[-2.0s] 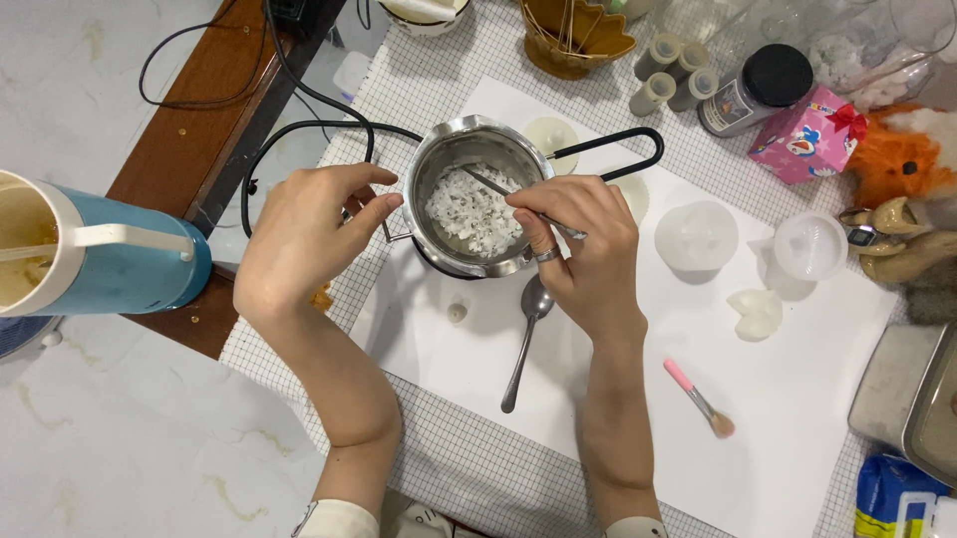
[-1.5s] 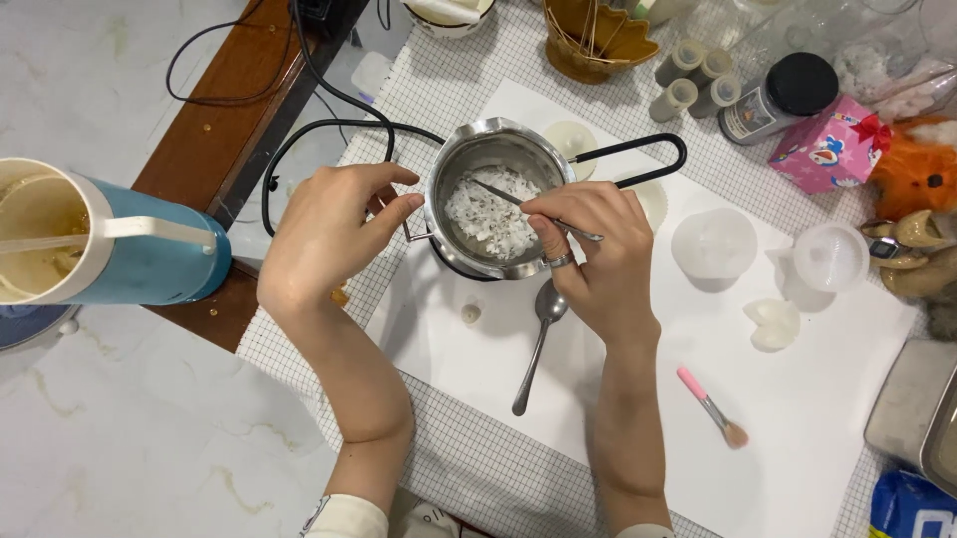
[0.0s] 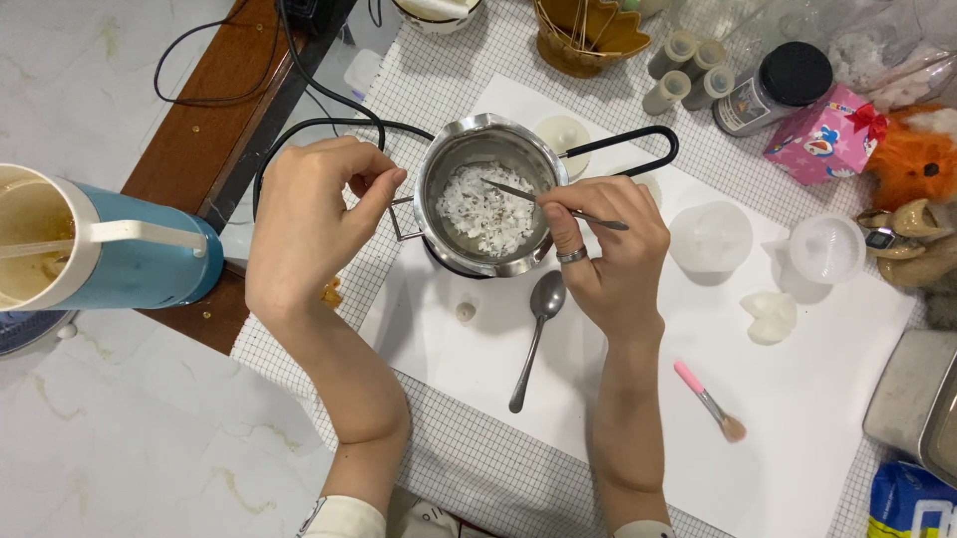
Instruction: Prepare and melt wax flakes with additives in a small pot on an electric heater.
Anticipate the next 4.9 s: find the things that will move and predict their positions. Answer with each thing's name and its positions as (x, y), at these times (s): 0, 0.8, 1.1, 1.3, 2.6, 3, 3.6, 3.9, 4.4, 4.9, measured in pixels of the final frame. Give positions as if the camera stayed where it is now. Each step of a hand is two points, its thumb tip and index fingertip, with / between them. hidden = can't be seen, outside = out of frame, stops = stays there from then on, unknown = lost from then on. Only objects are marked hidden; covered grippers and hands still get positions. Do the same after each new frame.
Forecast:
thin metal stirring spatula: (555, 203) (561, 206) (547, 206) (552, 205) (561, 206) (547, 208) (545, 208) (537, 220) (528, 220) (517, 229)
left hand: (396, 173)/(401, 186) (396, 186)/(401, 191) (399, 197)/(403, 182) (402, 208)/(408, 190) (403, 199)/(409, 194) stops
right hand: (551, 201)/(543, 203) (556, 202)/(545, 204) (545, 203)/(537, 206) (548, 203)/(537, 205) (557, 202)/(544, 204) (544, 206)/(535, 212) (543, 204)/(535, 212) (535, 215)/(525, 220) (522, 218)/(513, 220) (512, 223)/(504, 229)

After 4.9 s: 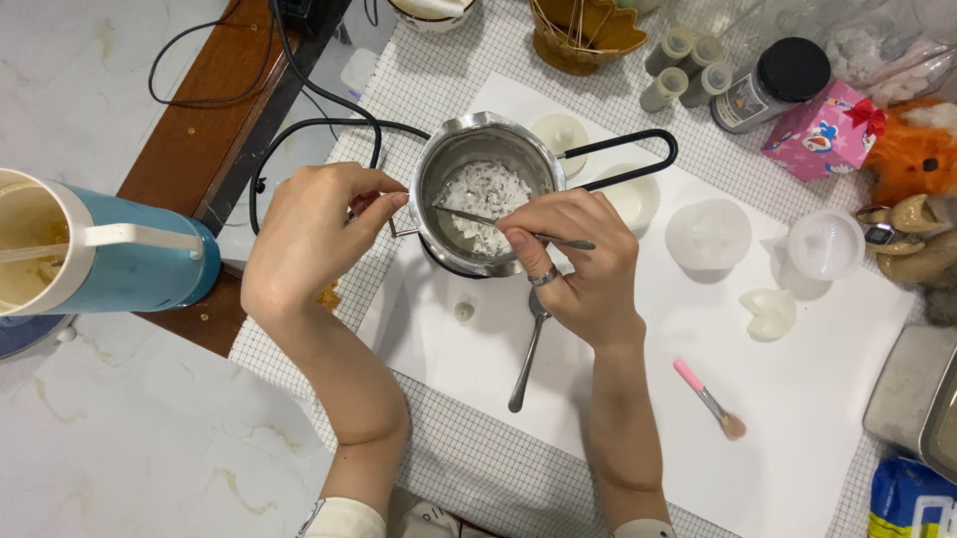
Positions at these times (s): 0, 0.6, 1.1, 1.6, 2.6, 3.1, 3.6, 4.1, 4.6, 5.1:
thin metal stirring spatula: (514, 227) (509, 223) (530, 214) (566, 211) (559, 226) (517, 222) (561, 232) (565, 204) (541, 230) (533, 207)
right hand: (510, 221)/(502, 228) (503, 220)/(497, 224) (524, 213)/(517, 216) (560, 205)/(550, 213) (541, 214)/(543, 227) (514, 222)/(505, 224) (547, 222)/(545, 236) (557, 196)/(547, 202) (532, 230)/(522, 231) (533, 208)/(518, 207)

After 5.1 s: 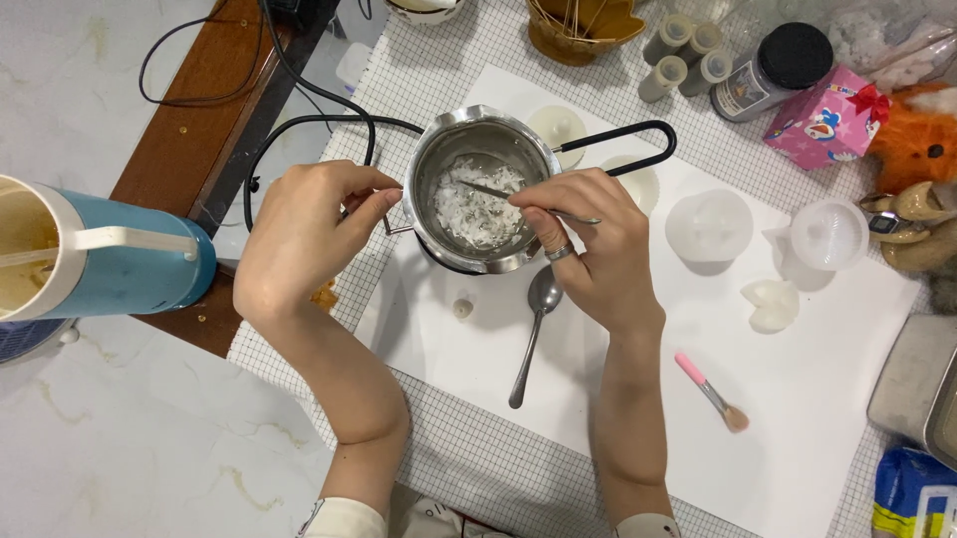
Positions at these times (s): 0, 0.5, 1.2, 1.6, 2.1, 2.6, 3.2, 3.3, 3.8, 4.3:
thin metal stirring spatula: (528, 202) (574, 200) (513, 231) (541, 233) (554, 187) (535, 209) (506, 223) (508, 229) (501, 228) (574, 212)
right hand: (528, 203)/(513, 202) (567, 195)/(556, 197) (508, 230)/(498, 232) (529, 227)/(523, 233) (552, 185)/(538, 183) (533, 209)/(520, 210) (498, 222)/(492, 224) (499, 228)/(490, 230) (493, 228)/(483, 226) (562, 200)/(556, 207)

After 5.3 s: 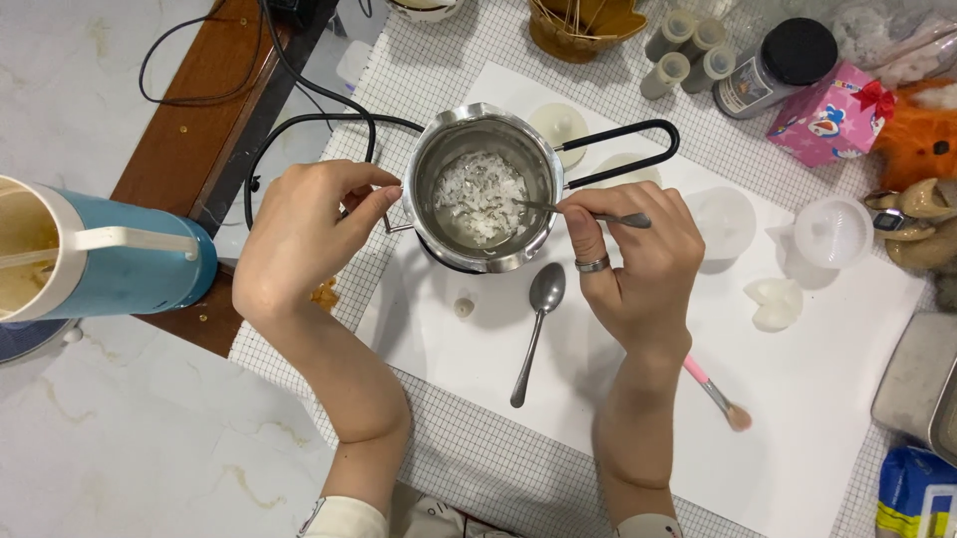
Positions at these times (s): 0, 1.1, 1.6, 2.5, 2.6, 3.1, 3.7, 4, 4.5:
thin metal stirring spatula: (580, 212) (646, 167) (655, 170) (663, 174) (661, 175) (656, 174) (681, 168) (678, 169) (664, 173)
left hand: (389, 193)/(400, 184) (505, 193)/(503, 147) (531, 187)/(515, 170) (534, 191)/(514, 205) (532, 193)/(512, 206) (528, 197)/(517, 206) (509, 199)/(501, 201) (498, 197)/(494, 201) (482, 208)/(481, 210)
right hand: (566, 200)/(561, 209) (712, 153)/(668, 163) (732, 155)/(688, 165) (746, 151)/(701, 165) (743, 151)/(697, 165) (744, 149)/(696, 164) (779, 151)/(727, 158) (775, 153)/(725, 157) (770, 153)/(715, 163)

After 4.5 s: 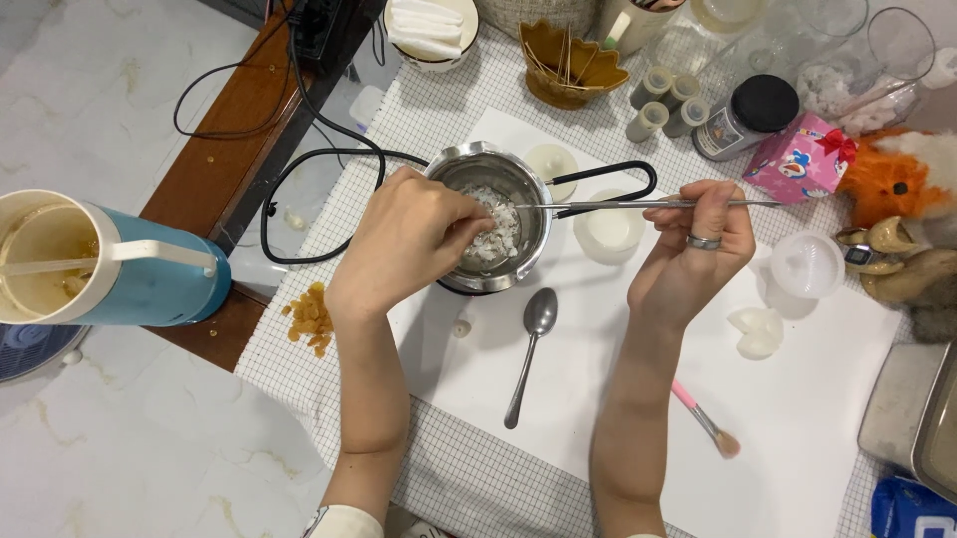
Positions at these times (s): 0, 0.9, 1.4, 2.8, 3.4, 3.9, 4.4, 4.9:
thin metal stirring spatula: (643, 205) (656, 212) (655, 214) (666, 229) (672, 227) (709, 228) (697, 226) (675, 226)
left hand: (481, 233)/(479, 235) (490, 218)/(454, 249) (506, 203)/(476, 232) (541, 239)/(538, 237) (547, 230)/(544, 241) (524, 227)/(527, 235) (508, 219)/(537, 211) (523, 229)/(542, 217)
right hand: (733, 189)/(688, 197) (741, 196)/(696, 204) (742, 200)/(696, 207) (750, 221)/(708, 227) (765, 224)/(718, 233) (795, 225)/(762, 241) (784, 223)/(747, 239) (774, 228)/(728, 234)

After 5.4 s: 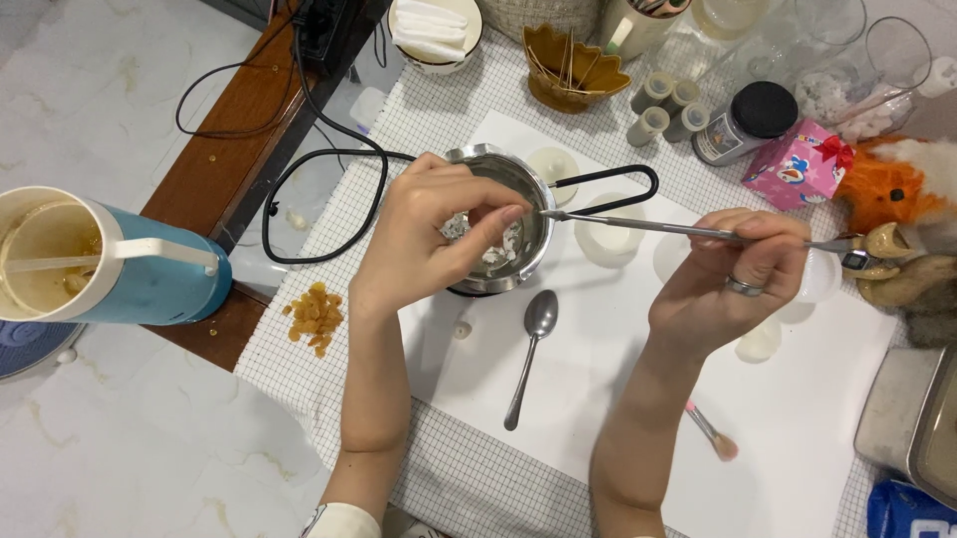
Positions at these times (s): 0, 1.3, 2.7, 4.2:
thin metal stirring spatula: (694, 230) (618, 306) (636, 329) (638, 328)
left hand: (520, 210)/(530, 214) (511, 192)/(520, 196) (534, 217)/(552, 205) (533, 222)/(553, 211)
right hand: (780, 233)/(742, 245) (586, 258)/(605, 248) (573, 264)/(568, 244) (567, 266)/(563, 248)

